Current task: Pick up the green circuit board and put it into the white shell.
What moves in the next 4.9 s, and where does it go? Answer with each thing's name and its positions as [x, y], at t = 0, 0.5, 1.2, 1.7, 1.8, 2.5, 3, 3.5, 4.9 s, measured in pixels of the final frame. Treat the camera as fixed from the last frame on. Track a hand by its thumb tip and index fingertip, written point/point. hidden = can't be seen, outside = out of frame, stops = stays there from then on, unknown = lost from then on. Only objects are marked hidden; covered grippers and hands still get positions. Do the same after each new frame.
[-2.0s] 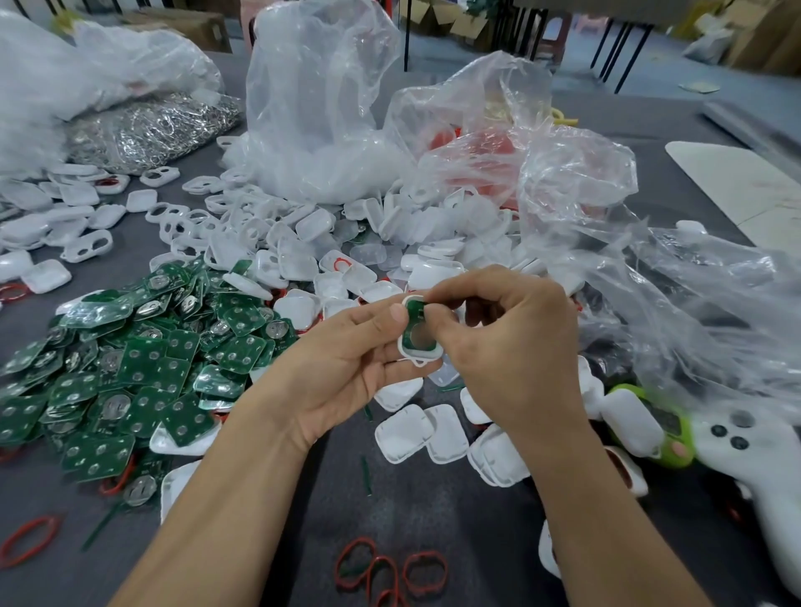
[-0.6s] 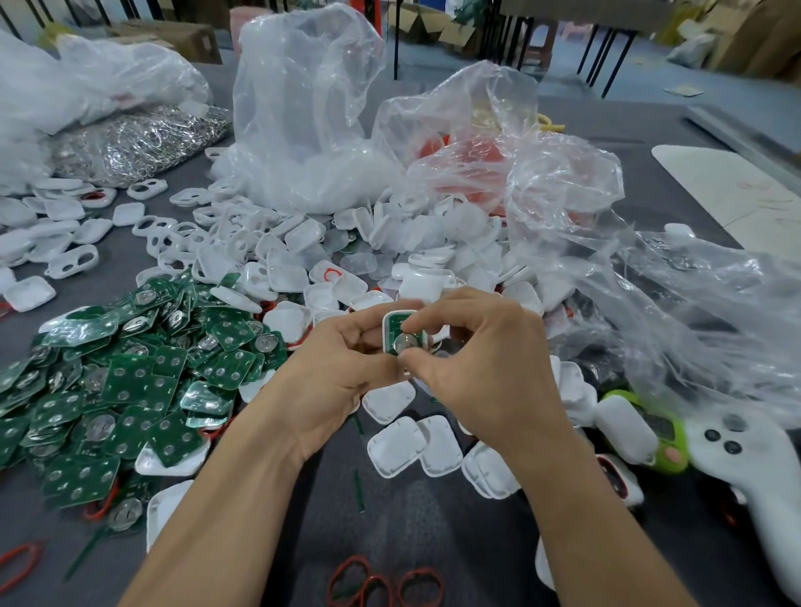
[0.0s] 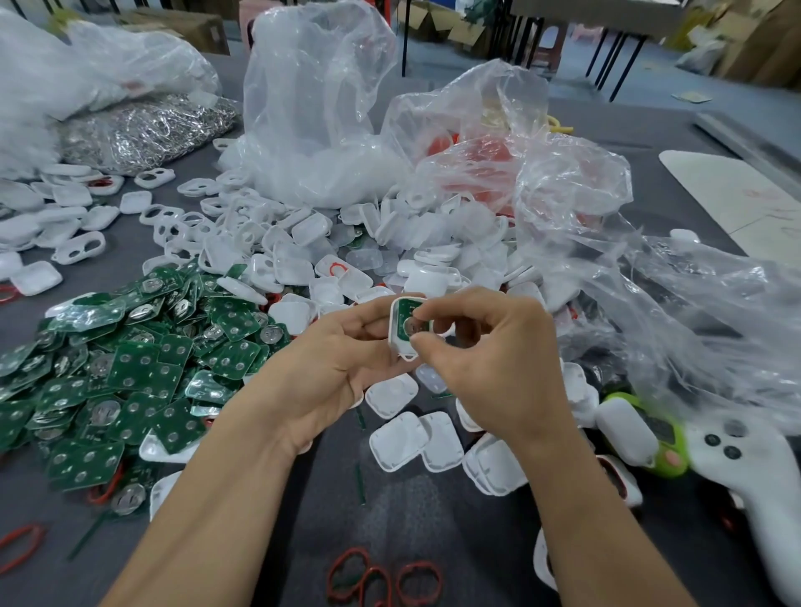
green circuit board: [408, 320] [418, 319] [414, 329] [414, 328] [415, 328] [410, 329] [410, 335] [412, 340] [403, 337]
white shell with black face: [404, 330] [408, 331] [411, 336] [411, 334] [412, 334] [409, 335] [410, 341] [411, 346] [401, 345]
left hand: [407, 361]/[430, 309] [414, 358]/[428, 303] [412, 368]/[429, 309] [410, 364]/[427, 309] [410, 367]/[427, 311] [407, 362]/[427, 313] [410, 343]/[422, 320] [411, 339]/[432, 321] [400, 344]/[418, 324]
right hand: [416, 336]/[415, 316] [425, 336]/[423, 319] [415, 348]/[414, 334] [419, 342]/[416, 324] [421, 344]/[417, 328] [413, 346]/[412, 332] [426, 329]/[423, 311] [420, 336]/[413, 324] [404, 347]/[389, 313]

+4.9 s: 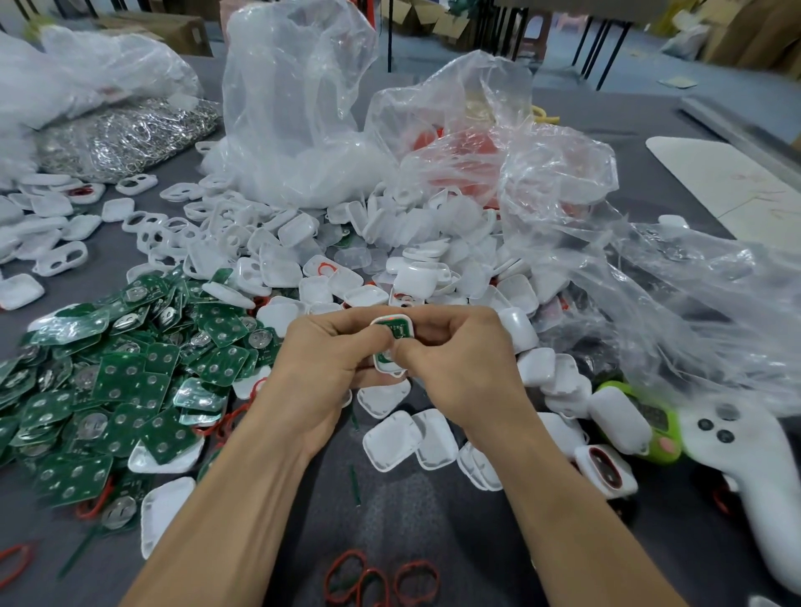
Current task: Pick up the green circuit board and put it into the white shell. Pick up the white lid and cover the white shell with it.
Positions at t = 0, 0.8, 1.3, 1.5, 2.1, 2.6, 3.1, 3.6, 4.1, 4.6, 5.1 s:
green circuit board: [393, 335] [375, 331] [377, 335] [379, 335] [381, 333] [374, 329] [373, 327] [373, 327] hidden hidden hidden
white shell with black face: [392, 344] [376, 336] [380, 341] [382, 342] [383, 339] [377, 334] stops
white lid: hidden [502, 326] [470, 297] [463, 311] hidden hidden [438, 366] [403, 329] [387, 331] [387, 332] [376, 328]
left hand: [391, 343]/[408, 322] [382, 333]/[380, 312] [383, 341]/[383, 319] [387, 344]/[389, 319] [391, 338]/[395, 313] [381, 331]/[383, 306] [379, 330]/[381, 304] [384, 329]/[384, 302] [361, 305]/[393, 301] [379, 326]/[398, 300] [372, 322]/[388, 296]
right hand: [395, 346]/[378, 312] [515, 324]/[507, 318] [464, 334]/[458, 274] [460, 358]/[449, 289] [477, 365]/[411, 347] [397, 354]/[450, 348] [443, 375]/[446, 347] [406, 355]/[395, 298] [391, 354]/[380, 288] [385, 351]/[378, 290] [379, 330]/[379, 285]

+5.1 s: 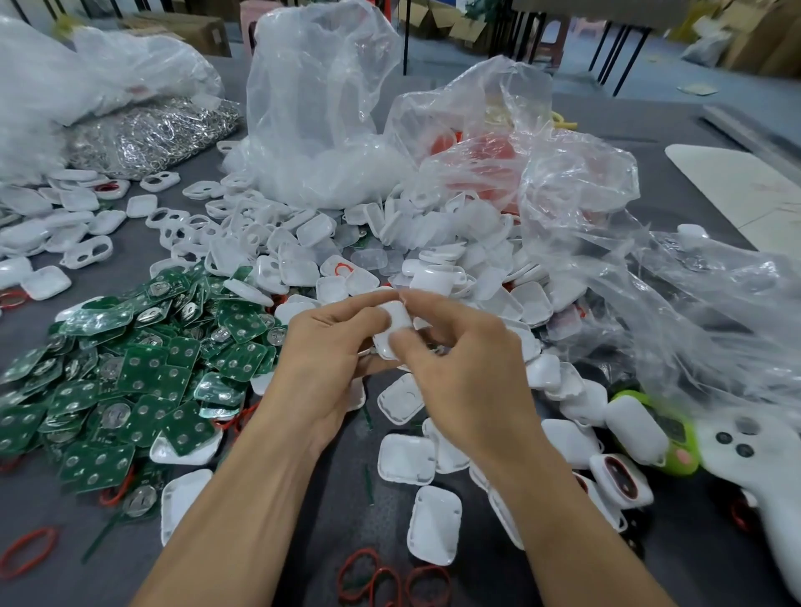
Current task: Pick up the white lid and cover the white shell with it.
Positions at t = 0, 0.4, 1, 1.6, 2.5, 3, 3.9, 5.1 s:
white shell with black face: [390, 335] [413, 340] [412, 338] [419, 321] [422, 328] [420, 318] [439, 320] hidden
white lid: [393, 329] [416, 336] [414, 333] [419, 316] [422, 324] [425, 308] hidden hidden
left hand: [389, 323]/[406, 298] [412, 326]/[430, 303] [409, 325]/[424, 305] [415, 339]/[416, 317] [414, 319]/[410, 292] [429, 326]/[426, 295] [430, 310]/[429, 301] [360, 346]/[351, 299]
right hand: [396, 332]/[397, 287] [425, 316]/[417, 311] [412, 331]/[403, 328] [421, 330]/[415, 325] [428, 320]/[422, 299] [410, 308]/[395, 307] [436, 347]/[414, 317] [419, 306]/[397, 288]

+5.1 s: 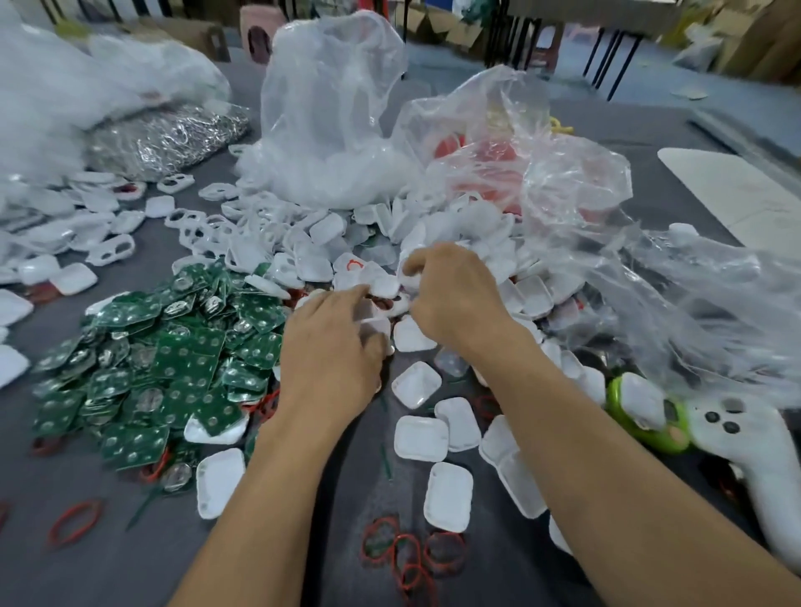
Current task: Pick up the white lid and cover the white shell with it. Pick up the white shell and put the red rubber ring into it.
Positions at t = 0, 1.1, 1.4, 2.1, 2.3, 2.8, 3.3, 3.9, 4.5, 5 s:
white shell with oval opening: hidden hidden hidden [326, 283] [318, 283] [357, 289] [409, 309] [405, 307] [416, 317] [393, 313]
red rubber ring: hidden hidden hidden [385, 317] [385, 317] [412, 287] [423, 300] [436, 316] [438, 315] [450, 292]
left hand: [373, 335]/[364, 292] [301, 313]/[273, 264] [286, 322]/[263, 279] [343, 290]/[345, 282] [331, 295]/[326, 286] [366, 298]/[370, 279] [404, 316]/[419, 280] [420, 328]/[390, 266] [433, 322]/[436, 289] [405, 318]/[415, 286]
right hand: [429, 297]/[407, 281] [311, 274]/[302, 257] [328, 267]/[304, 255] [446, 282]/[433, 278] [401, 305]/[394, 311] [419, 288]/[404, 277] [422, 314]/[424, 305] [425, 329]/[438, 328] [443, 323]/[430, 307] [448, 299]/[446, 272]

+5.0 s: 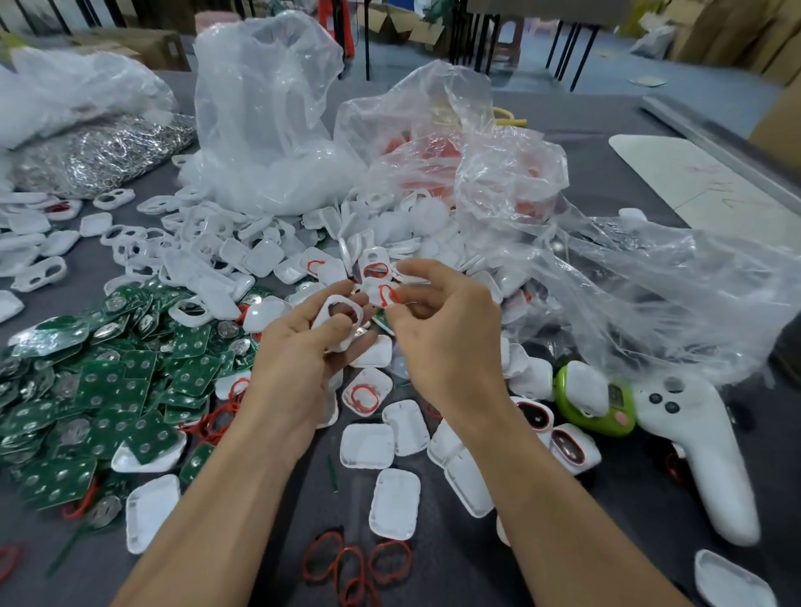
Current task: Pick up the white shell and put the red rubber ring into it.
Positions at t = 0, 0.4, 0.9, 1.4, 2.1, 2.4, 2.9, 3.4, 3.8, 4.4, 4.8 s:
white shell with oval opening: [337, 320] [357, 321] [366, 334] [388, 356] [384, 351] [363, 333] [405, 332] [401, 349] [387, 343] [386, 341] [399, 346]
red rubber ring: [388, 295] [366, 317] [375, 329] [395, 354] [393, 344] [372, 330] [408, 323] [402, 343] [386, 336] [384, 332] [398, 335]
clear plastic bag: [645, 294] [645, 294] [645, 294] [645, 294] [645, 294] [645, 294] [645, 294] [645, 294] [645, 294] [701, 270] [672, 281]
left hand: [351, 324]/[358, 291] [368, 335]/[376, 283] [376, 365]/[406, 318] [410, 363]/[422, 337] [395, 344]/[407, 329] [373, 329]/[390, 309] [405, 335]/[414, 307] [408, 338]/[421, 327] [390, 339]/[403, 314] [388, 333]/[401, 311] [406, 341]/[419, 334]
right hand: [389, 302]/[382, 275] [380, 316]/[356, 304] [370, 336]/[374, 315] [459, 349]/[463, 329] [498, 320]/[476, 268] [393, 337]/[385, 323] [417, 341]/[396, 328] [414, 336]/[423, 369] [504, 300]/[497, 326] [560, 256]/[528, 264] [413, 328]/[406, 338]

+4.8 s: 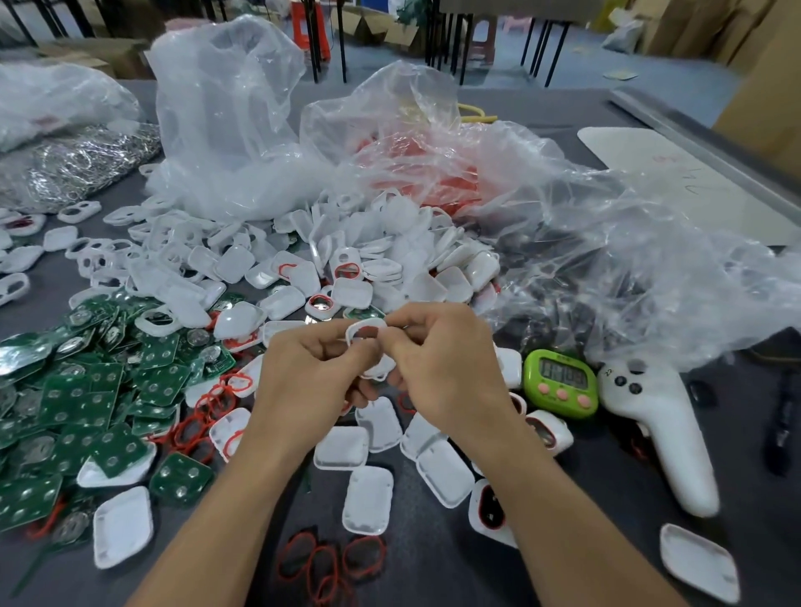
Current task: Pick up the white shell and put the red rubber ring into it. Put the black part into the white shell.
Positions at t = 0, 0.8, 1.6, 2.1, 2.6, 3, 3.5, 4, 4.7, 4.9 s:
white shell with oval opening: [369, 345] [338, 325] [323, 317] [323, 310] [326, 315] [367, 340] [386, 345] [389, 354] [368, 338] [372, 330]
red rubber ring: [367, 334] [336, 314] [318, 307] [320, 299] [323, 303] [366, 327] hidden hidden hidden hidden
black oval part: hidden hidden hidden hidden hidden [401, 321] [390, 331] [392, 344] hidden hidden
left hand: [375, 340]/[388, 333] [333, 331]/[346, 324] [301, 302]/[341, 298] [299, 291]/[336, 296] [305, 297]/[339, 298] [347, 317]/[382, 321] [378, 335]/[396, 323] [392, 360]/[399, 333] [359, 336]/[376, 310] [365, 337]/[368, 307]
right hand: [382, 327]/[375, 337] [450, 351]/[421, 351] [452, 352]/[455, 348] [447, 414]/[445, 405] [443, 407]/[441, 407] [406, 320]/[400, 322] [404, 325]/[401, 330] [400, 337]/[393, 339] [382, 326]/[381, 338] [367, 318]/[356, 330]

